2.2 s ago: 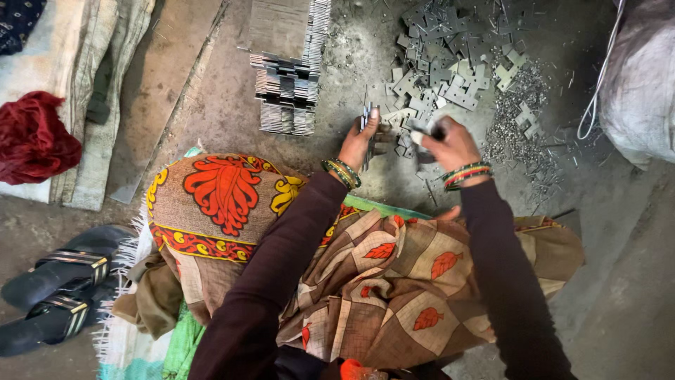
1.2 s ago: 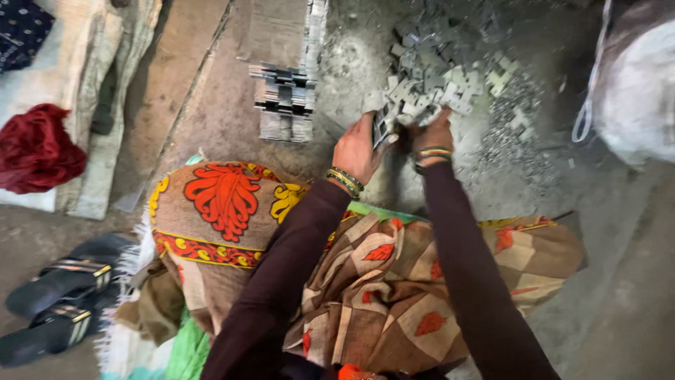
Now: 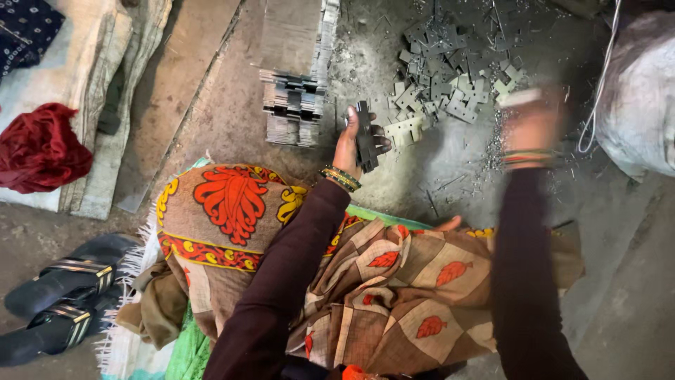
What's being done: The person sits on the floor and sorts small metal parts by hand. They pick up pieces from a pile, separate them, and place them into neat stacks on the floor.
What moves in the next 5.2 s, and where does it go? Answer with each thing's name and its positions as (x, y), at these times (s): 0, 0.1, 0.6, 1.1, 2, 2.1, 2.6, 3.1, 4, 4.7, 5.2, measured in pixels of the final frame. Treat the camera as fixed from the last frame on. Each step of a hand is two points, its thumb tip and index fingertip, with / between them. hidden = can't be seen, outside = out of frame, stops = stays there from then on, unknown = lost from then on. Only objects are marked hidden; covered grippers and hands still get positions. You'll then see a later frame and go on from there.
stack of notched metal plates: (365, 136) (368, 136) (378, 142) (384, 145) (380, 141) (381, 137) (378, 140) (372, 143) (375, 142) stops
left hand: (348, 110)/(375, 116) (352, 111)/(377, 117) (361, 116)/(391, 125) (379, 115)/(404, 127) (370, 113)/(392, 121) (367, 115)/(392, 125) (362, 116)/(391, 122) (369, 117)/(389, 124) (379, 116)/(393, 126) (390, 137)/(394, 135) (387, 129)/(395, 127)
right hand: (523, 103)/(527, 94) (439, 132)/(440, 116) (449, 115)/(447, 96) (452, 104)/(448, 93) (441, 139)/(435, 128) (445, 143)/(447, 116) (447, 151)/(444, 126) (421, 151)/(419, 115) (448, 126)/(450, 110) (446, 173)/(455, 162) (466, 141)/(448, 119)

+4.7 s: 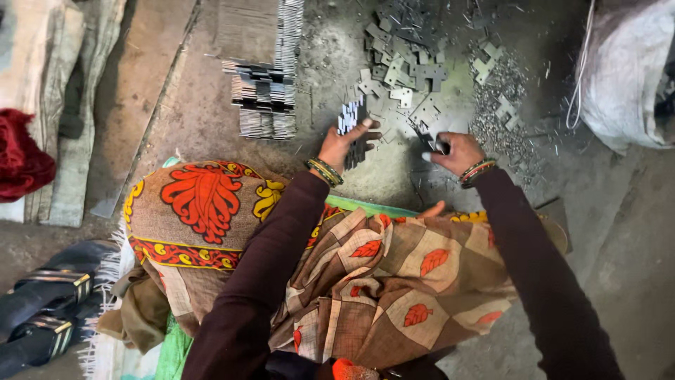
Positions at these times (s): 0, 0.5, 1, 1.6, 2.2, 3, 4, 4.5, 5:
stack of notched metal plates: (353, 130) (354, 127) (350, 114) (354, 114) (357, 120) (369, 134) (355, 118) (357, 126) (361, 122)
left hand: (365, 124)/(371, 121) (361, 115)/(370, 113) (349, 104)/(361, 95) (350, 107)/(354, 103) (352, 105)/(361, 102) (363, 116)/(377, 113) (352, 98)/(369, 97) (354, 104)/(369, 106) (362, 110)/(376, 109)
right hand: (428, 157)/(437, 145) (446, 123)/(427, 101) (442, 78)/(439, 49) outside (436, 99)/(428, 93) (426, 70)/(420, 54) (461, 115)/(473, 107) (454, 107)/(451, 86) (430, 126)/(440, 133)

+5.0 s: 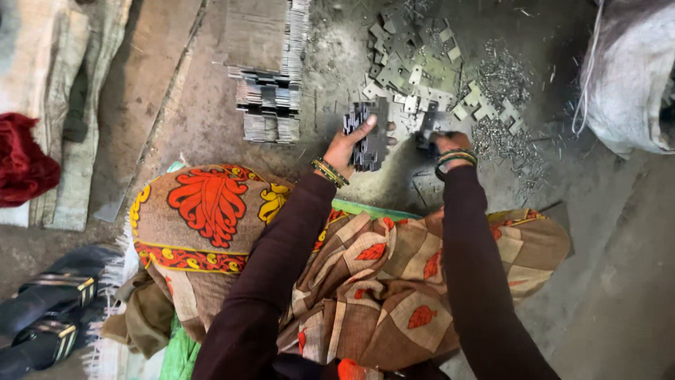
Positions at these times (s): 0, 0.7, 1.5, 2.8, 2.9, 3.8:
stack of notched metal plates: (367, 134) (360, 125) (359, 124) (349, 117) (350, 119) (335, 115)
left hand: (370, 123)/(382, 122) (366, 115)/(370, 110) (331, 106)/(370, 101) (337, 108)/(350, 95) (332, 110)/(358, 95) (298, 99)/(341, 85)
right hand: (432, 137)/(441, 144) (438, 112)/(449, 101) (433, 130)/(442, 101) (416, 100)/(413, 88) (427, 100)/(422, 67) (407, 147)/(415, 113)

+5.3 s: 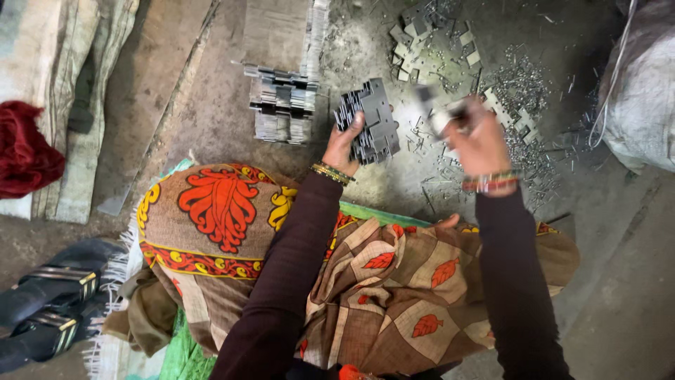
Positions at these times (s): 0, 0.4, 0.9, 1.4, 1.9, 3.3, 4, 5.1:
stack of notched metal plates: (368, 122) (370, 123) (359, 121) (369, 118) (350, 121) (366, 116) (382, 151) outside
left hand: (358, 116)/(365, 105) (357, 118)/(365, 114) (345, 120)/(359, 106) (348, 114)/(362, 106) (324, 125)/(350, 108) (350, 112)/(370, 105) (378, 186)/(383, 138) (359, 12)/outside
right hand: (448, 124)/(455, 113) (449, 149)/(460, 119) (414, 156)/(416, 135) (454, 130)/(467, 123) (396, 153)/(403, 148) (438, 141)/(440, 131) (401, 182)/(414, 139) (383, 46)/outside

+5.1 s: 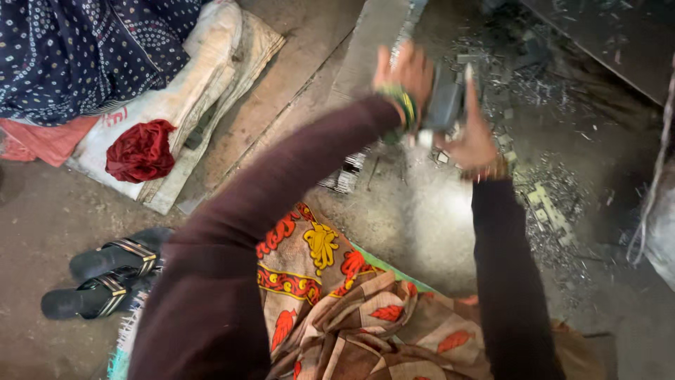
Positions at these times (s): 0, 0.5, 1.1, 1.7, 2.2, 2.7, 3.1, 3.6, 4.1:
stack of notched metal plates: (443, 99) (405, 9) (372, 33) (372, 33) hidden hidden hidden hidden hidden
small stack of notched metal plates: hidden hidden hidden (405, 208) (407, 197) (404, 181) (408, 183) (393, 185) (391, 202)
right hand: (429, 140)/(472, 76) (397, 33)/outside (469, 65)/(502, 46) (450, 165)/(446, 132) (466, 130)/(491, 128) (471, 186)/(468, 158) (453, 189)/(457, 164) (453, 183)/(464, 164) (435, 214)/(441, 197)

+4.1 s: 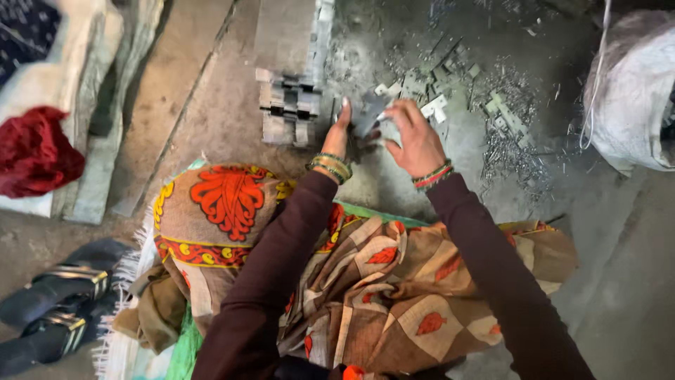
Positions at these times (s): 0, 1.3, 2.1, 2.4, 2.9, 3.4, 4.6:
small stack of notched metal plates: (351, 132) (366, 150) (375, 163) (368, 148) (365, 148) (364, 146) (354, 139)
left hand: (350, 106)/(369, 118) (373, 129)/(388, 135) (373, 132)/(397, 153) (379, 140)/(383, 145) (362, 120)/(380, 129) (365, 121)/(379, 127) (343, 110)/(370, 119)
right hand: (398, 134)/(401, 115) (445, 156)/(454, 141) (442, 130)/(451, 117) (429, 162)/(458, 146) (438, 146)/(444, 139) (385, 155)/(384, 144) (403, 116)/(413, 111)

